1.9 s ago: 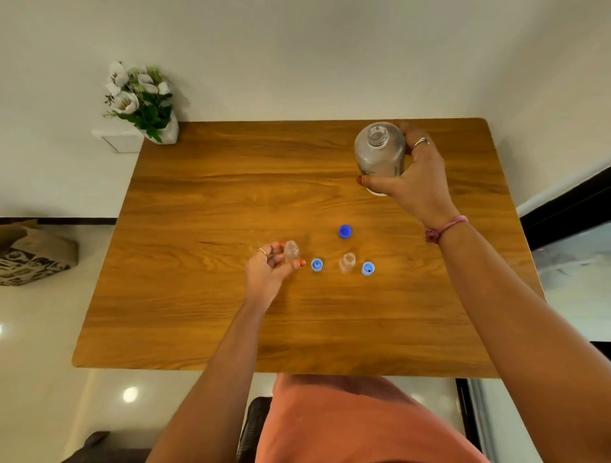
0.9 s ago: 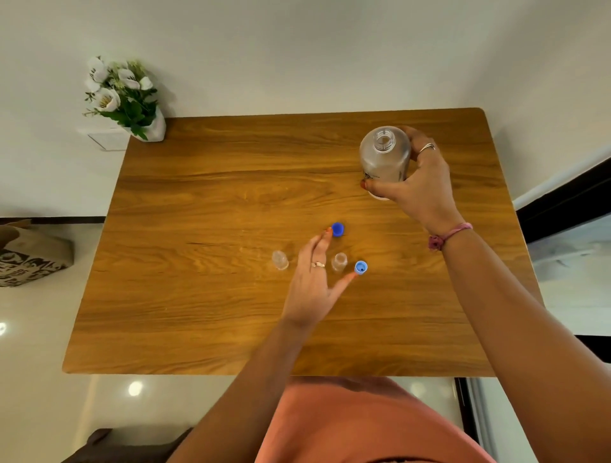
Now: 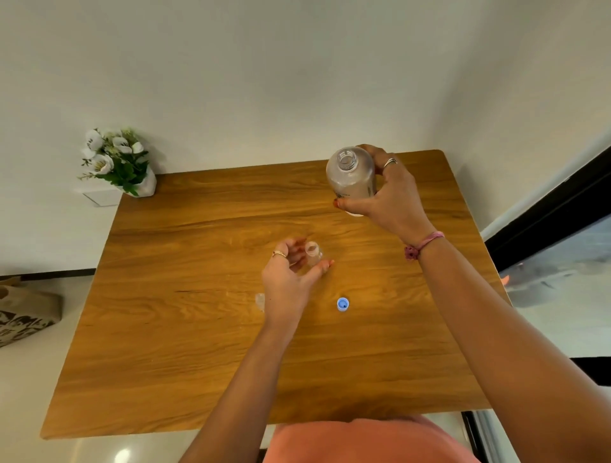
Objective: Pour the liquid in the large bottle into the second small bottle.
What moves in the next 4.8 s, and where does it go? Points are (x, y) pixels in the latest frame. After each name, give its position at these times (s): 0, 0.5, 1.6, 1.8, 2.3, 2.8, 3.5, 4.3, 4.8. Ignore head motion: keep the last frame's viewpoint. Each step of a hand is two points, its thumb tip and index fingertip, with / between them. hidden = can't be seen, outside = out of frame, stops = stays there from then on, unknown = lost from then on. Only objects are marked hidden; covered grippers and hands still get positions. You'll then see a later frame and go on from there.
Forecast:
large clear plastic bottle: (351, 177) (315, 122) outside outside outside outside outside stops
small clear bottle: (312, 254) (255, 156) (151, 77) (151, 70) (155, 66) (154, 67) (152, 57) (158, 54) (157, 53)
left hand: (331, 260)/(304, 238) (279, 165)/(252, 140) (187, 85)/(150, 57) (189, 80)/(150, 51) (196, 80)/(154, 52) (193, 81)/(150, 53) (195, 70)/(150, 42) (196, 64)/(157, 41) (197, 63)/(153, 39)
right hand: (334, 202)/(355, 150) (297, 156)/(309, 85) (249, 46)/outside (251, 29)/outside (248, 7)/outside outside outside outside outside

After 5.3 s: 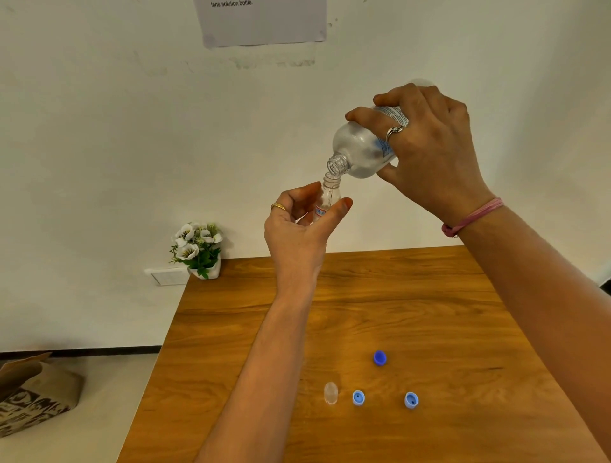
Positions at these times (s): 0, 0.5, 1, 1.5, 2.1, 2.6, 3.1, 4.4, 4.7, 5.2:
large clear plastic bottle: (371, 143) (373, 143) (375, 143) (379, 142) (382, 143) (380, 143) (379, 144) (384, 154) (396, 174) (433, 245)
small clear bottle: (328, 196) (330, 196) (333, 196) (336, 196) (339, 198) (337, 198) (336, 198) (346, 204) (362, 211) (393, 302)
left hand: (346, 200)/(318, 185) (348, 200)/(321, 186) (351, 200)/(322, 186) (354, 200)/(326, 187) (357, 201)/(330, 187) (357, 201)/(328, 187) (355, 199)/(326, 186) (364, 207)/(337, 192) (379, 214)/(353, 200) (407, 307)/(383, 285)
right hand: (368, 155)/(362, 109) (369, 153)/(364, 108) (372, 154)/(365, 109) (376, 152)/(370, 106) (379, 155)/(373, 109) (376, 154)/(371, 108) (375, 157)/(369, 110) (385, 172)/(378, 121) (394, 198)/(389, 141) (413, 263)/(429, 217)

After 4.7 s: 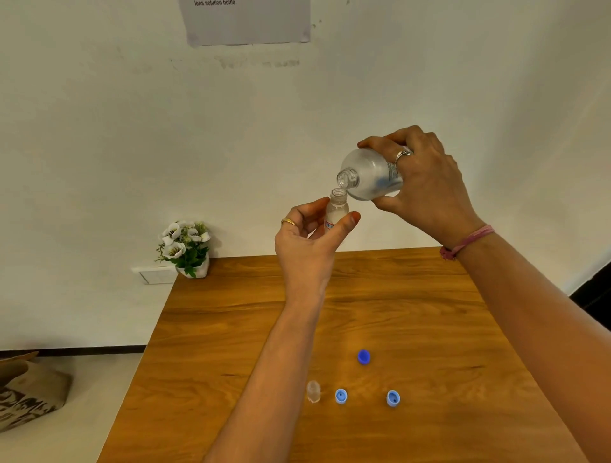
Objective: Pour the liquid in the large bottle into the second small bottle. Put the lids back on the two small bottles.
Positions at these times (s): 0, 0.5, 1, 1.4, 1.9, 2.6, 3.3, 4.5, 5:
large clear plastic bottle: (372, 175) (407, 244) (384, 289) (345, 325) (336, 339) (338, 345) stops
small clear bottle: (313, 391) (313, 391) (313, 391) (313, 391) (313, 391) (313, 391) (314, 389) (384, 228) (423, 183)
small clear bottle: (336, 211) (369, 301) (373, 381) (371, 389) (373, 394) stops
light blue cap: (341, 396) (341, 396) (341, 396) (341, 396) (341, 396) (341, 396) (333, 375) (417, 202) (449, 143)
left hand: (354, 214)/(329, 199) (385, 306)/(363, 284) (390, 385)/(369, 367) (387, 394)/(365, 376) (383, 406)/(361, 375) (308, 417)/(295, 392) (318, 397)/(315, 379) (401, 240)/(377, 217) (437, 199)/(405, 183)
right hand: (372, 198)/(366, 142) (392, 262)/(408, 217) (378, 310)/(385, 264) (345, 348)/(343, 297) (335, 362)/(336, 321) (331, 383)/(333, 360) (333, 393)/(330, 379) (420, 215)/(416, 187) (456, 146)/(438, 111)

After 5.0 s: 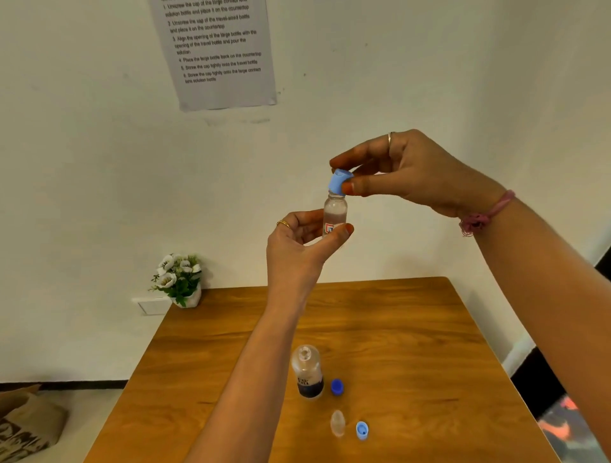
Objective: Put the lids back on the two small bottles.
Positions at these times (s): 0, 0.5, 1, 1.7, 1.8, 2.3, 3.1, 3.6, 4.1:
small clear bottle: (335, 214) (336, 207) (339, 214) (333, 218) (331, 218) (333, 219) (327, 222) (323, 231) (313, 308)
light blue cap: (340, 182) (339, 175) (342, 183) (334, 191) (331, 191) (335, 190) (326, 196) (323, 208) (316, 293)
left hand: (348, 226)/(326, 214) (350, 216)/(327, 203) (353, 223)/(331, 210) (347, 225)/(324, 213) (346, 225)/(323, 213) (345, 227)/(323, 215) (338, 229)/(317, 218) (335, 239)/(313, 228) (327, 319)/(306, 289)
right hand: (347, 185)/(332, 159) (340, 173)/(329, 138) (336, 187)/(333, 153) (346, 185)/(326, 162) (341, 189)/(326, 164) (328, 200)/(315, 177) (318, 201)/(309, 186) (323, 198)/(315, 184) (368, 301)/(360, 303)

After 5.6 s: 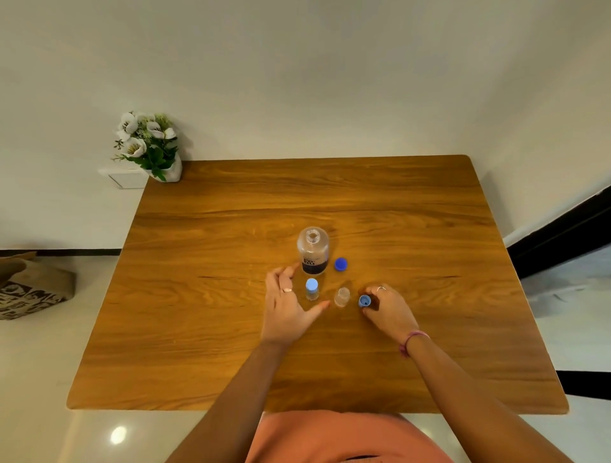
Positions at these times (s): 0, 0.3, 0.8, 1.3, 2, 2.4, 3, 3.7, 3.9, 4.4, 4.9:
small clear bottle: (342, 297) (342, 297) (343, 299) (348, 296) (359, 213) (343, 135) (302, 60) (251, 64) (242, 64) (235, 70) (245, 77)
light blue cap: (365, 301) (368, 303) (380, 299) (380, 285) (392, 195) (383, 93) outside outside outside outside (209, 5)
left hand: (329, 297)/(295, 260) (356, 313)/(336, 284) (354, 306)/(328, 284) (355, 302)/(344, 284) (373, 223)/(353, 204) (359, 146)/(334, 120) (320, 72)/(286, 47) (261, 70)/(232, 53) (251, 72)/(224, 55) (240, 76)/(215, 60) (250, 80)/(225, 65)
right hand: (362, 305)/(360, 288) (366, 305)/(362, 289) (373, 304)/(373, 284) (373, 290)/(375, 272) (380, 205)/(378, 177) (376, 119)/(375, 84) outside outside outside outside (202, 13)/outside

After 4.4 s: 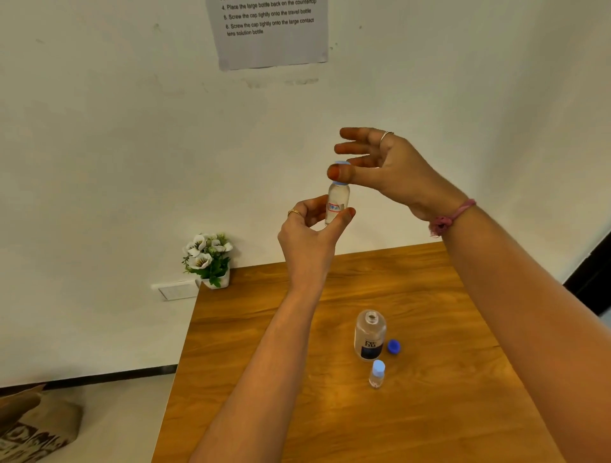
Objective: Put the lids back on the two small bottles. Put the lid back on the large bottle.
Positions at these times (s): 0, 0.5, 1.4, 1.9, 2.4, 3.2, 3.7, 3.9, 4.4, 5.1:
large clear plastic bottle: (370, 335) (370, 335) (370, 335) (370, 335) (370, 335) (370, 335) (370, 335) (370, 335) (370, 330) (370, 249)
small clear bottle: (337, 201) (340, 205) (351, 209) (361, 217) (403, 304) (397, 377) stops
light blue cap: (341, 171) (347, 176) (356, 184) (367, 190) (403, 287) (400, 367) stops
dark blue cap: (393, 347) (393, 347) (393, 347) (393, 347) (393, 347) (393, 347) (393, 347) (393, 347) (393, 340) (405, 216)
left hand: (349, 205)/(325, 198) (351, 207)/(328, 199) (365, 212)/(343, 202) (383, 226)/(342, 203) (338, 333)/(322, 321) (349, 343)/(341, 331) (370, 345)/(339, 320) (385, 346)/(346, 316) (387, 342)/(362, 318) (388, 259)/(357, 229)
right hand: (331, 167)/(339, 137) (333, 178)/(342, 152) (352, 188)/(344, 172) (363, 191)/(354, 176) (399, 293)/(389, 276) (400, 373)/(390, 353) (429, 348)/(412, 329) (405, 350)/(395, 327) (395, 344)/(388, 328) (407, 225)/(406, 200)

